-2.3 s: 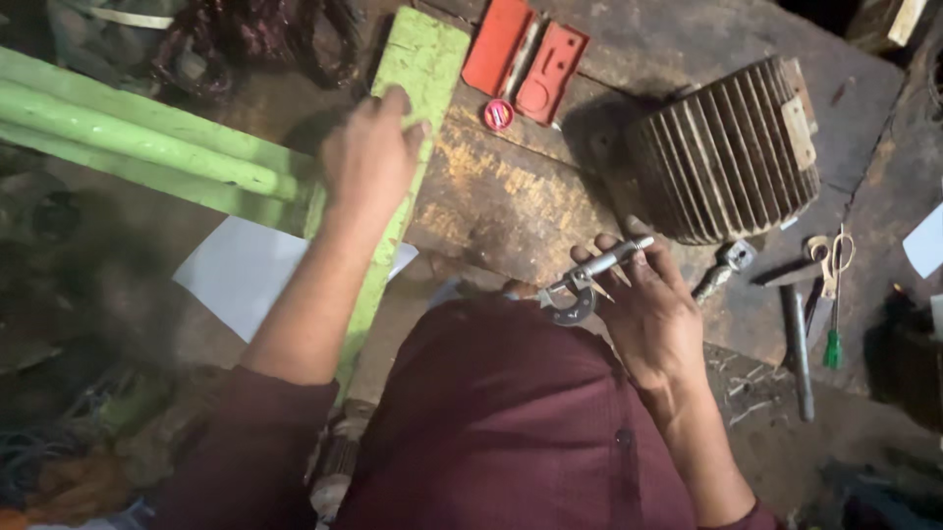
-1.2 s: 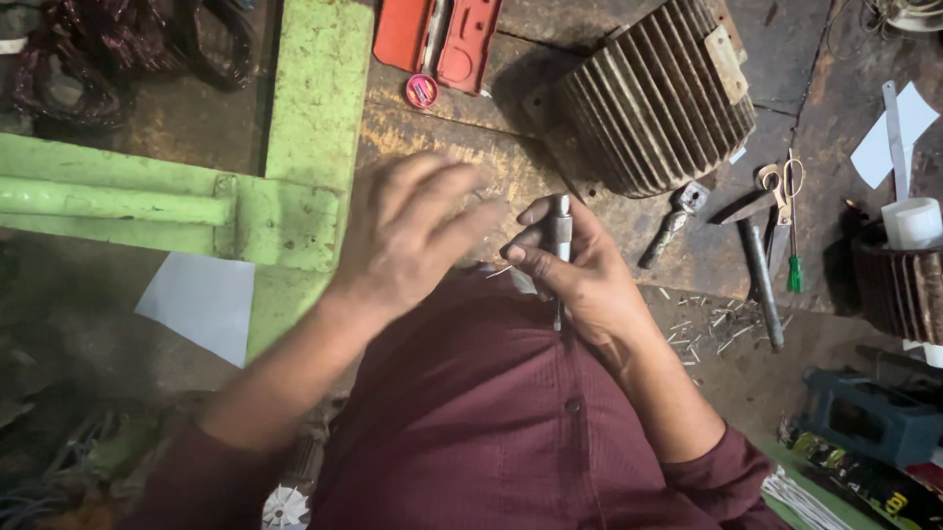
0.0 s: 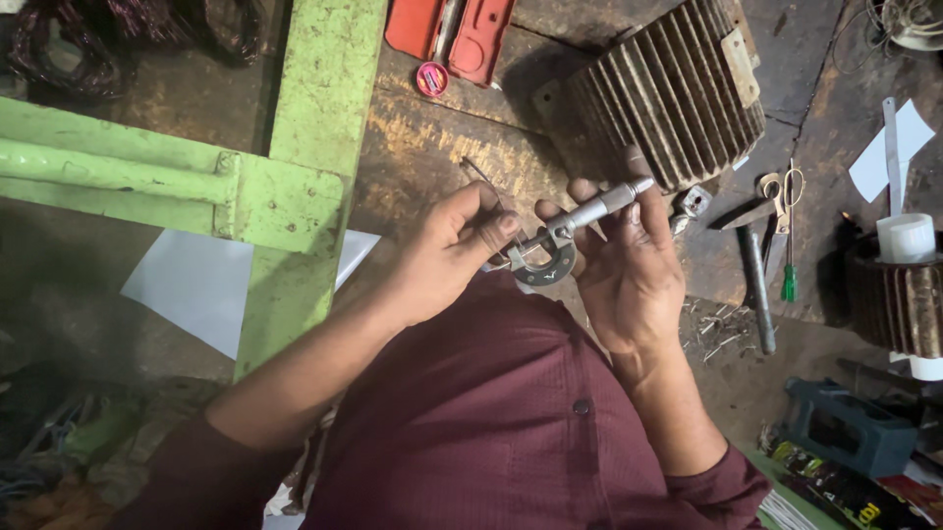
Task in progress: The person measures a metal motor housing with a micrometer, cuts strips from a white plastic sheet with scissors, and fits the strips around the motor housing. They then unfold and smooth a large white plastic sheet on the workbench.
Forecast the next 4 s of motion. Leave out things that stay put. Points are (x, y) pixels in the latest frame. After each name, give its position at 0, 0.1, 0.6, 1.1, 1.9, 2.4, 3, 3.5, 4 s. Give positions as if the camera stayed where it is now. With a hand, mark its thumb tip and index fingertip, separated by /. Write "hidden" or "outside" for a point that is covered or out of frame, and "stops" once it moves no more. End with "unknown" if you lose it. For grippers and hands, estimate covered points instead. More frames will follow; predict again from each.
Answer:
metal micrometer: (567, 233) (569, 237) (573, 239) (558, 225) (521, 167) (470, 17) (476, 28) stops
red hinged micrometer case: (449, 26) (449, 26) (449, 26) (449, 26) (449, 26) (449, 26) (453, 4) (511, 24) (537, 25)
worn paint brush: (688, 206) (688, 206) (688, 206) (688, 206) (688, 206) (688, 206) (688, 206) (717, 217) (727, 270)
short thin wire: (488, 188) (487, 190) (481, 198) (502, 219) (532, 248) stops
left hand: (515, 223)/(512, 230) (517, 225)/(507, 235) (518, 226)/(513, 235) (513, 230)/(505, 226) (497, 205)/(495, 152) (485, 50)/(468, 18) (441, 13)/outside (478, 15)/outside (510, 58)/(508, 13)
right hand: (638, 221)/(632, 159) (635, 221)/(639, 159) (658, 215)/(628, 170) (603, 214)/(602, 163) (595, 207)/(589, 157) (624, 267)/(609, 250) (625, 293)/(632, 272) (670, 265)/(662, 242) (675, 272)/(694, 244)

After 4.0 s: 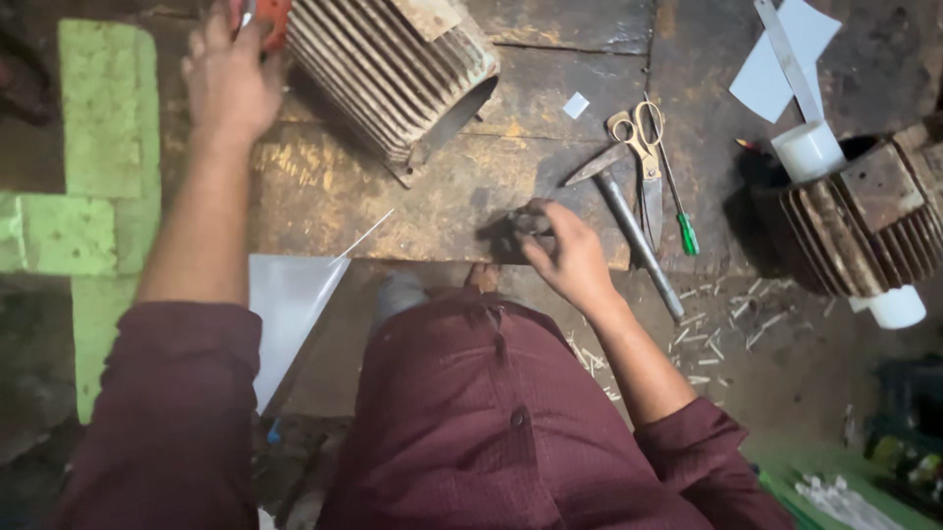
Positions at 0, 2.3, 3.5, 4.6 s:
red hinged micrometer case: (265, 18) (250, 36) (270, 30) (815, 7)
finned metal motor housing: (390, 71) hidden (453, 191) (453, 191)
worn paint brush: (528, 225) (566, 201) (589, 253) (655, 322)
right hand: (524, 241)/(534, 206) (557, 201)/(563, 193) (568, 246)/(575, 240) (614, 318)/(617, 312)

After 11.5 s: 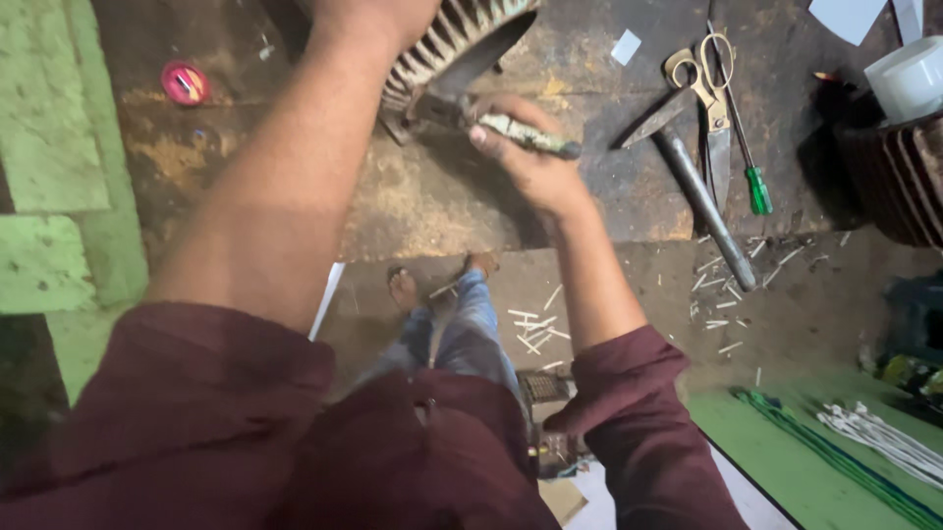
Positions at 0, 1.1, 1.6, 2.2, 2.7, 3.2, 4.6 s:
finned metal motor housing: hidden hidden hidden (399, 17) (381, 6) (389, 2) (373, 28)
worn paint brush: (501, 127) (545, 98) (608, 159) (601, 161) (595, 167) (594, 176) (596, 194)
right hand: (484, 132)/(488, 109) (505, 100)/(513, 60) (602, 146)/(612, 134) (589, 152)/(598, 142) (580, 163)/(588, 152) (583, 173)/(590, 165) (591, 212)/(599, 208)

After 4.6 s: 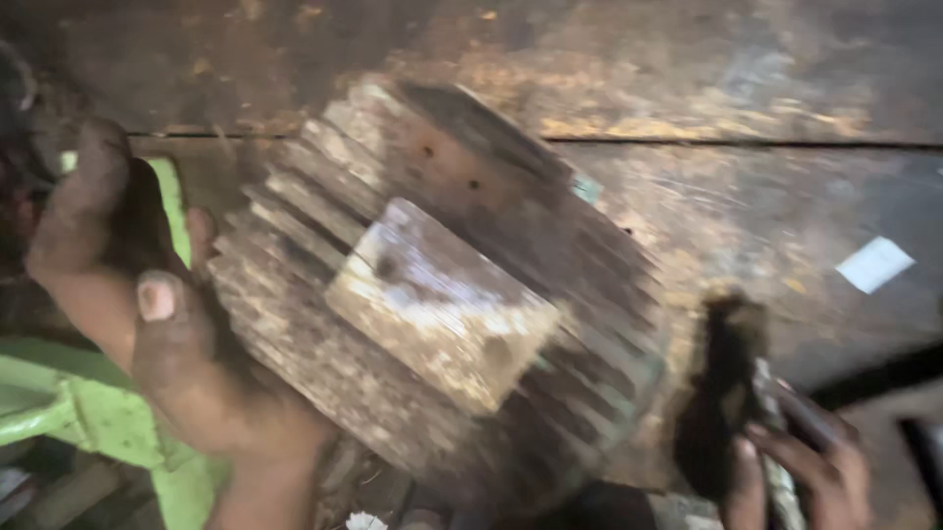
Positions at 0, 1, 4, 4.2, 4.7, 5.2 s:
finned metal motor housing: (439, 294) (443, 260) (478, 283) (412, 321) (416, 356) (416, 361)
worn paint brush: (759, 405) outside outside outside outside outside
left hand: (185, 276)/(113, 182) (415, 319)/(262, 248) (393, 204)/(234, 92) (359, 312)/(246, 231) (298, 378)/(233, 287) outside/(271, 508)
right hand: (744, 430)/(759, 429) (594, 449)/(592, 436) (677, 506)/(668, 461) outside/(881, 502) outside outside

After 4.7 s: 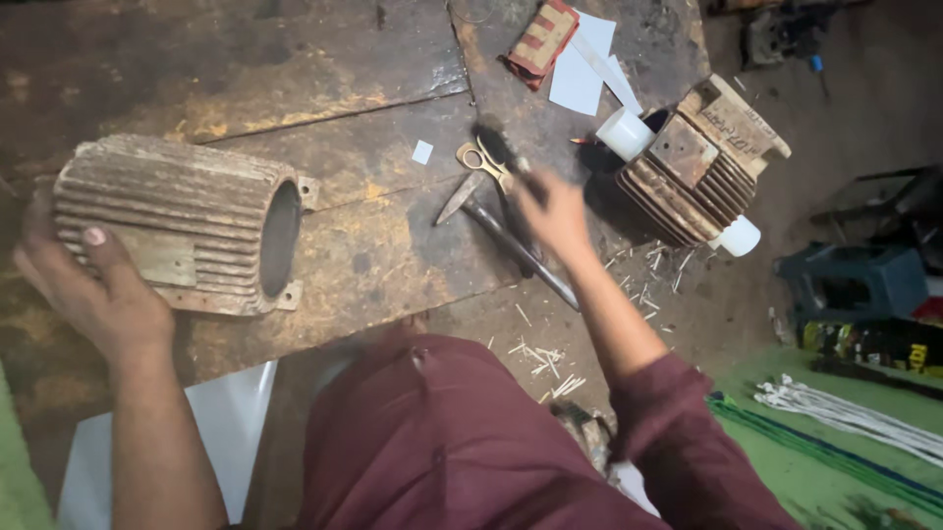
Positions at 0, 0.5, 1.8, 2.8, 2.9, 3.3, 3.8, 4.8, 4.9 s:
worn paint brush: (510, 158) (530, 145) stops
small white plastic sheet: (582, 63) (574, 58) (202, 335) (358, 306) (387, 275) (397, 228) (433, 175) (449, 194) (457, 202)
metal-handled hammer: (508, 240) (508, 240) (534, 179) (555, 154) stops
brass-handled scissors: (498, 177) (498, 177) (498, 177) (542, 181) (555, 217) (479, 337) (475, 343) (464, 328) (468, 323)
left hand: (102, 230)/(43, 199) (156, 394)/(97, 371) (218, 396)/(193, 368) (340, 365)/(331, 335) (367, 338)/(356, 308) (398, 261)/(382, 235) (424, 235)/(401, 192) (435, 263)/(410, 214) (442, 273)/(421, 225)
right hand: (518, 177)/(522, 165) (535, 87)/(562, 85) (549, 238)/(562, 228) (528, 194)/(539, 180) (540, 219)/(549, 209) (497, 349)/(487, 345) (472, 385)/(475, 381) (455, 373)/(466, 380) (458, 369)/(466, 374)

